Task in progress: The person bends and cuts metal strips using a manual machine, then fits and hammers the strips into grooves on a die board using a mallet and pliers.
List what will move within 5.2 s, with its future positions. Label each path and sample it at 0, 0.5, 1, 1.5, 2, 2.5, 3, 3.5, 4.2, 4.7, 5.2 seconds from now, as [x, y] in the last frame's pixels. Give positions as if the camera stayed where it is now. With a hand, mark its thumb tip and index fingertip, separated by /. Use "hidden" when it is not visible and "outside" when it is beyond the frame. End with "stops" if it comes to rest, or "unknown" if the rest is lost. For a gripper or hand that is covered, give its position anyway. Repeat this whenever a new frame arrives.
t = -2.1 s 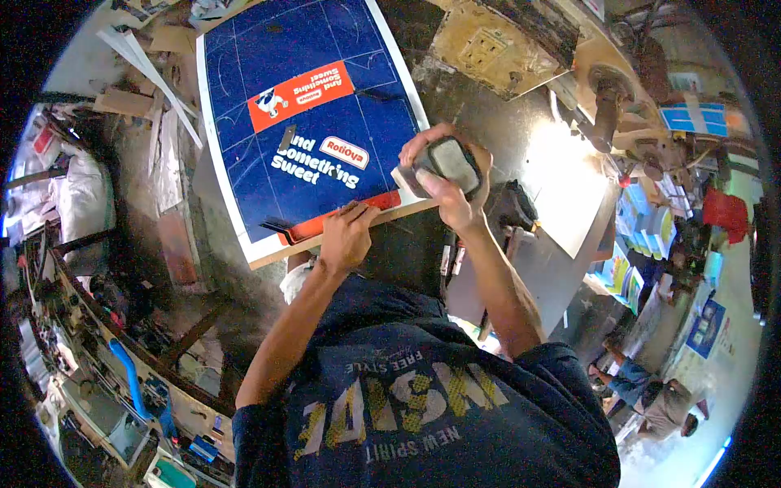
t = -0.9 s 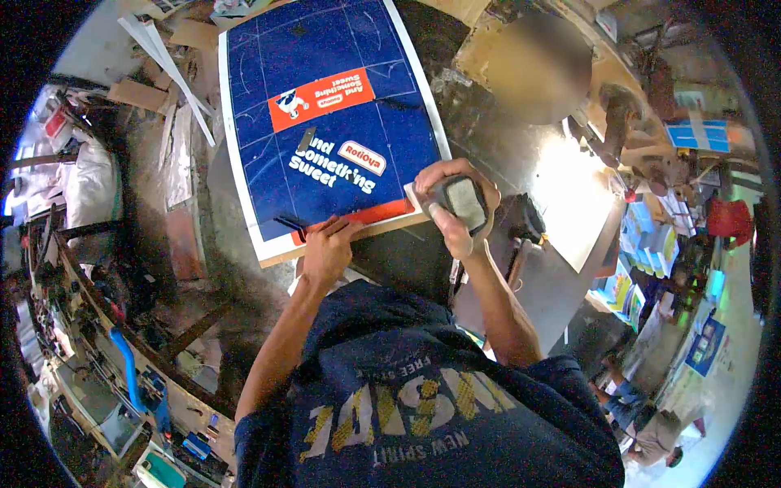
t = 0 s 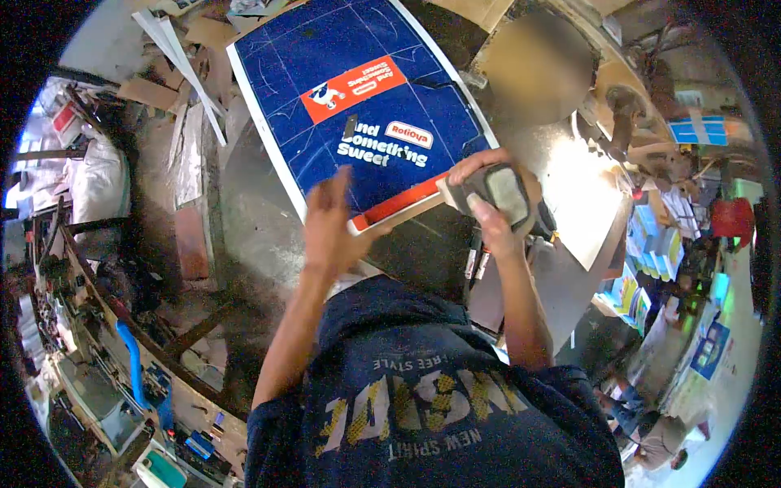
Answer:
taped metal block mallet: [493, 194] [456, 231] [401, 236] [393, 244] [389, 253] [507, 258] [508, 266] stops
pliers with red and black taped handles: [476, 264] [476, 264] [476, 264] [476, 264] [476, 264] [476, 264] [470, 263] [376, 183] [362, 185] [374, 185] [474, 251]
long bent steel strip: [331, 221] [338, 224] [341, 215] [339, 205] [346, 206] [366, 207] [363, 205] [348, 212] [345, 211] [347, 210] [367, 203]
left hand: [382, 227]/[343, 172] [307, 226]/[314, 217] [304, 225]/[313, 214] [297, 231]/[308, 215] [300, 223]/[312, 211] [330, 228]/[337, 217] stops
right hand: [465, 192]/[470, 171] [419, 237]/[421, 210] [352, 225]/[364, 201] [321, 223]/[349, 194] [364, 201]/[382, 185] [461, 224]/[498, 229] [526, 256]/[529, 235] [411, 218]/[430, 153] [362, 204]/[389, 144] [364, 191]/[399, 135] [458, 224]/[470, 226]

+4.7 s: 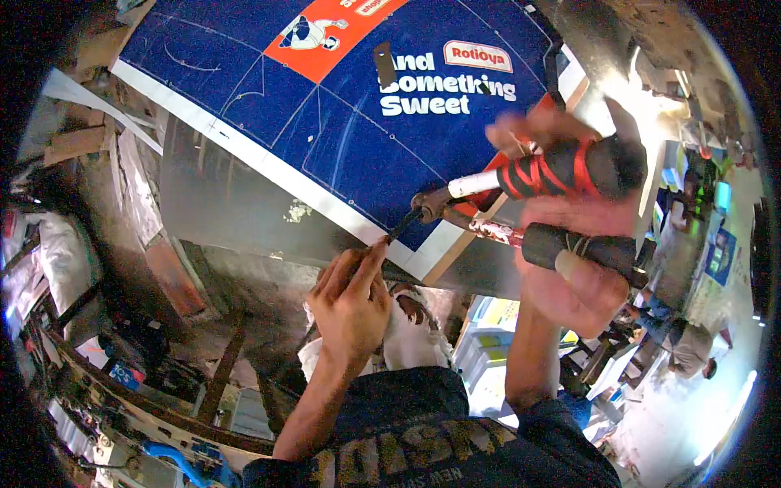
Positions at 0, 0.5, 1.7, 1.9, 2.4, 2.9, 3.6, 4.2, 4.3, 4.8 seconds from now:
pliers with red and black taped handles: [522, 205] [577, 238] [560, 229] stops
long bent steel strip: [404, 222] [415, 203] [415, 203] [420, 203] [400, 224] [401, 224] [428, 205] [378, 210] [369, 205] [359, 191]
small flat metal piece: [386, 65] [386, 65] [399, 55] [420, 77] [388, 222] [390, 224] [394, 139] stops
left hand: [368, 268]/[382, 240] [373, 264]/[383, 241] [371, 278]/[372, 249] [369, 281]/[371, 248] [366, 275]/[369, 249] [365, 278]/[367, 252] [394, 252]/[373, 226] [362, 270]/[359, 275] [348, 257]/[345, 264] [341, 259]/[345, 252]
right hand: [574, 264]/[589, 102] [573, 212]/[584, 213] [409, 92]/[405, 67] [407, 89]/[426, 83] [393, 218]/[385, 211] [391, 217]/[391, 214] [519, 223]/[497, 173] [481, 230]/[479, 219] [475, 231]/[470, 218] [567, 212]/[566, 151]

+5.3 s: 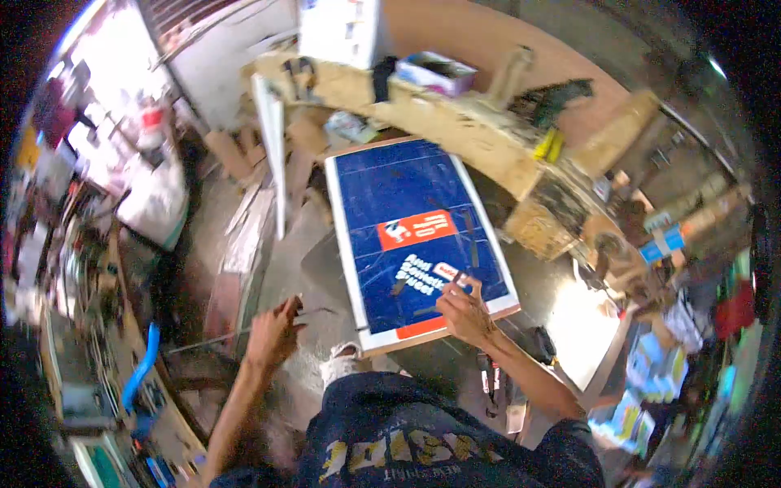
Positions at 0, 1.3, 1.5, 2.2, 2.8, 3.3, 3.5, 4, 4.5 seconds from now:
long bent steel strip: [311, 312] [136, 407] [139, 410] [139, 403] stops
blue bender lever: [144, 366] [134, 387] [134, 387] [123, 394] stops
small dark bending die: hidden [120, 425] [120, 425] [120, 425] [120, 425] [116, 426] [93, 405] [139, 366] [140, 368]
left hand: [294, 321]/[296, 311] [131, 435]/[129, 434] [132, 435]/[130, 434] [123, 446]/[131, 444] [115, 430]/[110, 422] outside outside outside outside
right hand: [446, 315]/[444, 311] [140, 364]/[157, 347] [138, 362]/[151, 342] [129, 378]/[127, 372] [107, 404]/[111, 397] [115, 430]/[112, 421] [95, 416]/[94, 406] [135, 367]/[132, 359] [103, 418]/[106, 414]

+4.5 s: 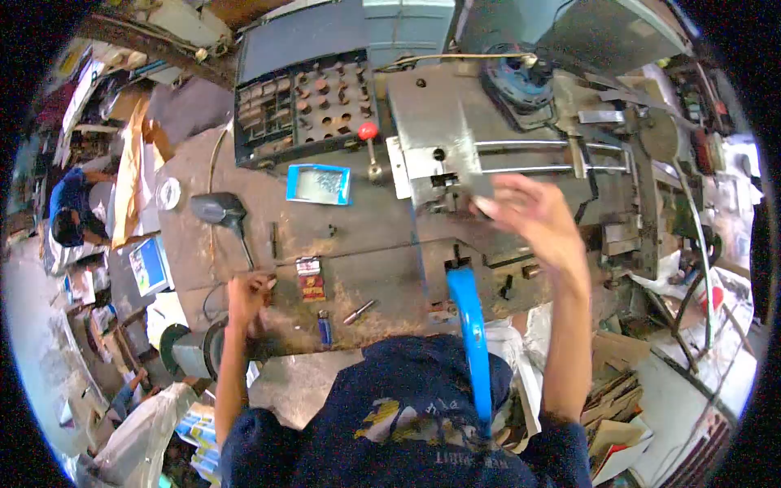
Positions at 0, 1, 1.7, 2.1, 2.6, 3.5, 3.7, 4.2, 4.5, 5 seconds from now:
long bent steel strip: [464, 242] [464, 242] [464, 242] [462, 241] [472, 244] [473, 178] [470, 182] [473, 183] [474, 178] [461, 162]
blue bender lever: [476, 342] [476, 342] [476, 342] [476, 342] [476, 342] [468, 324] [469, 329] [466, 331] [462, 333] [450, 336]
small lever with red ball knob: [369, 132] [369, 132] [367, 131] [386, 211] stops
cylindrical steel die pin: [267, 285] [437, 152] stops
left hand: [273, 283]/[267, 285] [422, 148]/[440, 136] [385, 127]/[376, 121] [399, 237]/[390, 221] [373, 268]/[383, 228] [394, 175]/[412, 160] [398, 174]/[416, 160] [401, 172]/[417, 158] [407, 164]/[416, 158] [414, 162]/[419, 156]
right hand: [483, 206]/[489, 185] [536, 237]/[540, 228] [494, 268]/[506, 247] [479, 256]/[477, 249] [510, 259]/[510, 247] [464, 368]/[460, 379] [468, 369]/[472, 378] [464, 366]/[472, 368] [460, 365]/[469, 364] [454, 395]/[462, 385]

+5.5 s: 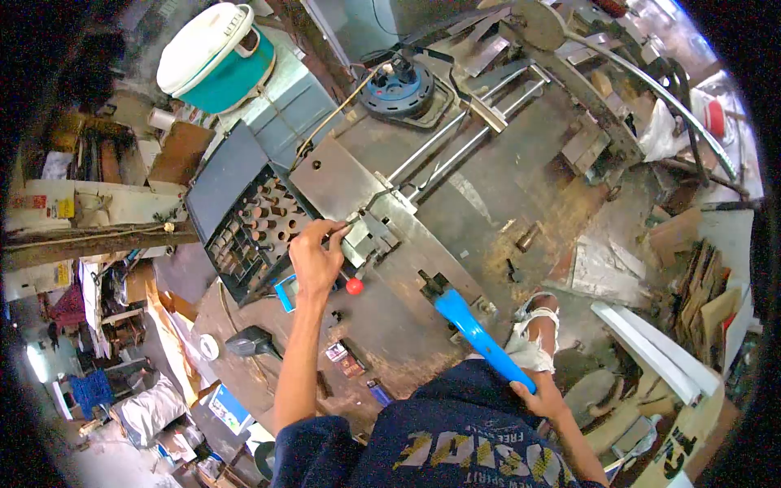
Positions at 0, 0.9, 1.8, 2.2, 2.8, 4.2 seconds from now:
long bent steel strip: [393, 189] [442, 220] [554, 440] [601, 463] outside [587, 482]
blue bender lever: [483, 340] [496, 352] [514, 351] stops
left hand: [337, 231]/[337, 225] [351, 256]/[352, 250] [466, 438]/[490, 443] [599, 452]/[609, 450] outside outside/[537, 480]
right hand: [510, 386]/[514, 380] [512, 382]/[526, 371] [603, 436]/[587, 407] [603, 459]/[602, 438] outside [604, 468]/[604, 450]

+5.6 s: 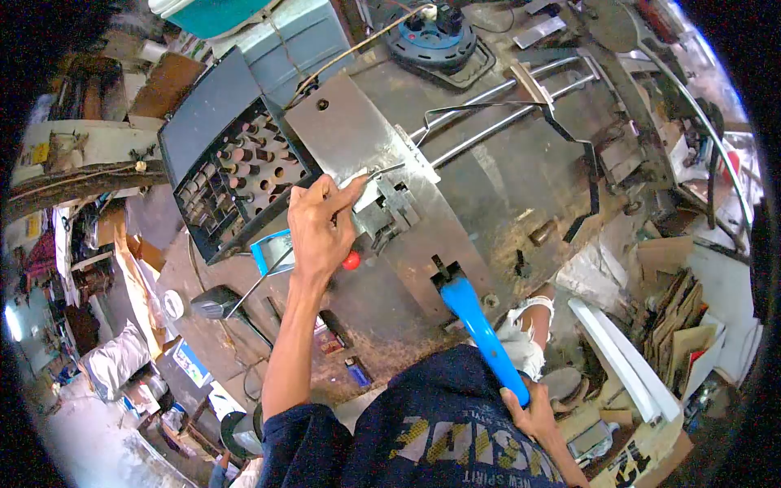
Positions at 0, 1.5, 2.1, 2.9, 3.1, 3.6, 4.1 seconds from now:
long bent steel strip: [430, 116] [411, 106] [413, 109] [149, 145] [209, 251] [176, 208] [176, 208]
blue bender lever: [486, 342] [486, 338] [487, 338] [496, 354] stops
small lever with red ball knob: [351, 260] [351, 260] [351, 260] [351, 260] [351, 260] [353, 260] [312, 188]
small dark bending die: [520, 262] [520, 262] [520, 262] [520, 262] [523, 268] [472, 202] [391, 208]
left hand: [347, 200]/[364, 179] [341, 205]/[365, 181] [338, 213]/[349, 188] [220, 266]/[203, 255] [235, 277]/[218, 266] [326, 238]/[357, 253] [325, 170]/[315, 186]
right hand: [503, 392]/[513, 394] [502, 389]/[510, 373] [501, 393]/[511, 387] [548, 307]/[558, 294] [518, 275]/[533, 263] [439, 215]/[455, 211] [430, 208]/[467, 201]

